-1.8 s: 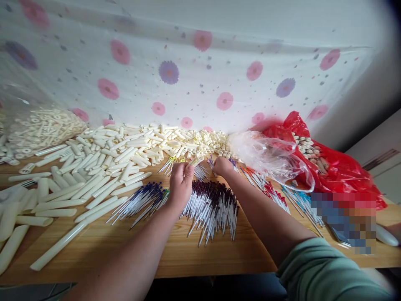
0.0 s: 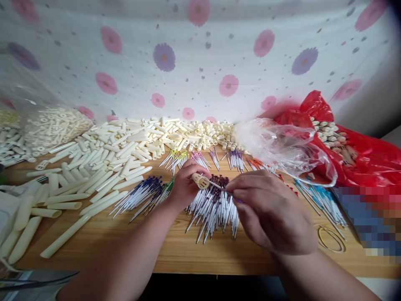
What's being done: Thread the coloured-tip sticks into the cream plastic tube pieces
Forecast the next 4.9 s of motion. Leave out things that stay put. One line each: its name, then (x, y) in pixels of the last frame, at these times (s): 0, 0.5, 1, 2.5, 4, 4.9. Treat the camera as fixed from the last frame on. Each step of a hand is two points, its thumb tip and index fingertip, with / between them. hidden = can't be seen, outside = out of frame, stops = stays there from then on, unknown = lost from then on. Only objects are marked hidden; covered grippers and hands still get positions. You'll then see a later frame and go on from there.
cream slotted plastic tube: (200, 181) (201, 180) (205, 170) (204, 169) (208, 170) (205, 167)
purple-tipped stick: (222, 189) (216, 185) (215, 170) (208, 168) (211, 169) (208, 167)
left hand: (210, 176)/(209, 179) (209, 177)/(209, 178) (203, 173)/(207, 166) (201, 173)/(198, 163) (205, 174)/(209, 171) (201, 170)/(199, 163)
right hand: (236, 203)/(229, 202) (228, 194)/(222, 192) (225, 173)/(218, 171) (219, 171)/(216, 171) (221, 174)/(213, 170) (220, 171)/(216, 172)

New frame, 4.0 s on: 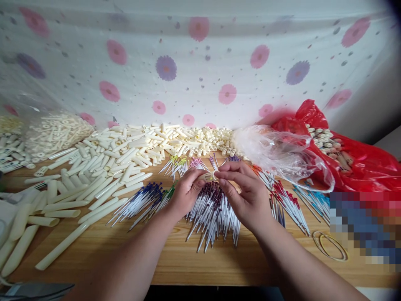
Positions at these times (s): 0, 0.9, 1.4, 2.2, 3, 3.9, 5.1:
cream slotted plastic tube: (209, 176) (206, 174) (206, 174) (207, 176) (206, 171) (208, 193) (210, 192)
dark metal tweezers: (282, 217) (282, 217) (282, 217) hidden hidden (353, 240) (260, 215)
left hand: (206, 180)/(209, 177) (202, 177)/(200, 169) (204, 179)/(201, 170) (205, 179)/(203, 174) (202, 175)/(205, 177) (224, 203)/(215, 206) (220, 202)/(215, 204)
right hand: (222, 181)/(214, 177) (221, 177)/(217, 179) (221, 177)/(215, 176) (222, 176)/(221, 184) (256, 178)/(248, 176) (301, 239)/(315, 233) (245, 219)/(254, 216)

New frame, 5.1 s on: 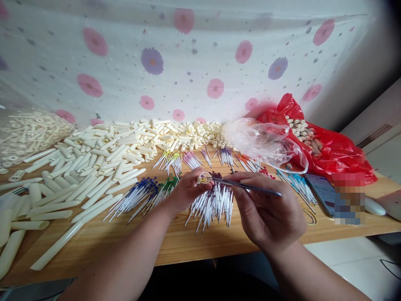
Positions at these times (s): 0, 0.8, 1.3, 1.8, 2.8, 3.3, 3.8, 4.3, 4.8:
cream slotted plastic tube: (204, 178) (204, 180) (206, 182) (202, 181) (202, 179) (200, 176) (179, 166) (188, 168) (193, 172)
dark metal tweezers: (246, 186) (246, 186) (272, 213) (295, 189) (243, 209) stops
orange-tipped stick: hidden hidden hidden hidden hidden (240, 161) (201, 169) (209, 179) (209, 173)
left hand: (214, 185)/(209, 189) (215, 187)/(211, 191) (218, 190)/(211, 194) (215, 188)/(208, 192) (215, 185)/(207, 191) (212, 181)/(208, 186) (200, 168)/(199, 170) (211, 175)/(210, 179) (211, 176)/(211, 180)
right hand: (234, 192)/(241, 184) (242, 193)/(248, 187) (254, 215)/(263, 207) (278, 192)/(276, 187) (245, 165)/(246, 164) (239, 163)/(239, 165) (199, 173)/(204, 175) (212, 165)/(207, 163) (211, 170)/(212, 173)

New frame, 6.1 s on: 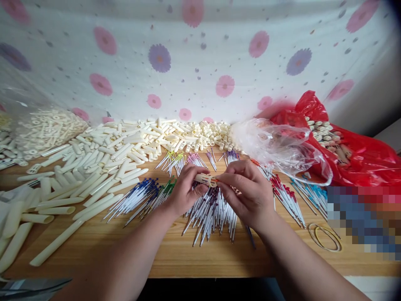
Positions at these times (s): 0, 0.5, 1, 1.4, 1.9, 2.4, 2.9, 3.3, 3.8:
cream slotted plastic tube: (206, 180) (208, 180) (207, 180) (205, 177) (203, 174) (204, 176) (201, 174) (201, 168) (202, 176)
orange-tipped stick: (216, 181) (219, 180) (213, 180) (208, 178) (205, 174) (207, 176) (204, 174) hidden hidden
left hand: (209, 187)/(210, 175) (206, 183)/(209, 178) (208, 185)/(209, 179) (206, 184)/(204, 173) (204, 180)/(200, 173) (206, 184)/(202, 174) (204, 181)/(199, 173) (200, 173)/(199, 176) (209, 182)/(201, 186)
right hand: (222, 185)/(217, 183) (226, 183)/(224, 182) (221, 183)/(218, 185) (220, 180)/(217, 183) (217, 178)/(213, 178) (218, 179)/(217, 184) (216, 178)/(213, 178) (224, 184)/(216, 173) (316, 203)/(310, 204)

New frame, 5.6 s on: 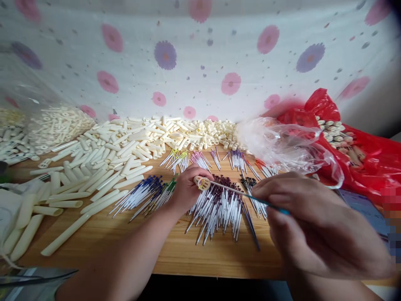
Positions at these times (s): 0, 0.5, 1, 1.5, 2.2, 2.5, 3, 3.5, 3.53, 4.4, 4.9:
cream slotted plastic tube: (202, 182) (204, 183) (210, 175) (208, 173) (206, 165) (208, 167) (213, 170) (206, 170) (204, 171) (191, 169) (201, 181)
light-blue-tipped stick: (246, 195) (221, 187) (217, 177) (212, 174) hidden hidden hidden hidden hidden hidden hidden
red-tipped stick: hidden hidden hidden hidden hidden hidden (305, 207) (299, 200) (292, 198) (212, 185) (249, 171)
left hand: (213, 178)/(212, 182) (213, 179)/(212, 180) (206, 181)/(211, 169) (206, 179)/(204, 168) (201, 171)/(203, 174) (205, 174)/(204, 176) (209, 175)/(208, 178) (214, 180)/(211, 179) (215, 182)/(212, 180) (213, 180)/(213, 185) (210, 177)/(209, 181)
right hand: (269, 211)/(270, 205) (230, 196)/(224, 193) (226, 180)/(223, 180) (223, 176)/(220, 180) (307, 210)/(300, 207) (308, 208)/(304, 204) (306, 205)/(303, 203) (293, 194)/(289, 190) (287, 192)/(283, 187) (219, 172)/(212, 167) (269, 174)/(267, 174)

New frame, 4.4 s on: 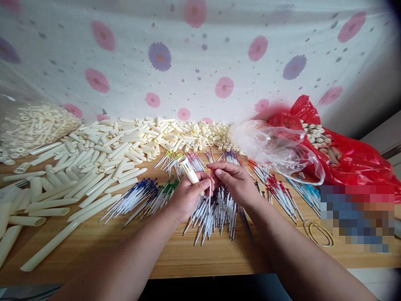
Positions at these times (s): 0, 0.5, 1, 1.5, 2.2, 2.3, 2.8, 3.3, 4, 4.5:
cream slotted plastic tube: (189, 171) (199, 183) (203, 186) (204, 180) (206, 175) (204, 175) (206, 170) (208, 171) (206, 173) (191, 173)
red-tipped stick: (211, 186) (247, 170) (223, 189) (215, 181) (212, 176) (210, 175) hidden hidden hidden hidden
black-tipped stick: hidden hidden hidden hidden hidden hidden (268, 210) (263, 203) (271, 204) (218, 201)
left hand: (212, 181)/(211, 185) (208, 178)/(207, 182) (214, 181)/(210, 187) (212, 181)/(207, 179) (208, 183)/(203, 172) (207, 182)/(201, 173) (203, 175)/(200, 178) (205, 176)/(202, 178) (209, 182)/(206, 181) (216, 183)/(214, 184)
right hand: (216, 172)/(210, 168) (265, 173)/(264, 173) (240, 201)/(235, 200) (221, 186)/(218, 186) (222, 180)/(218, 183) (220, 180)/(215, 183) (271, 201)/(268, 199) (263, 203)/(263, 202) (271, 199)/(267, 195) (223, 206)/(225, 201)

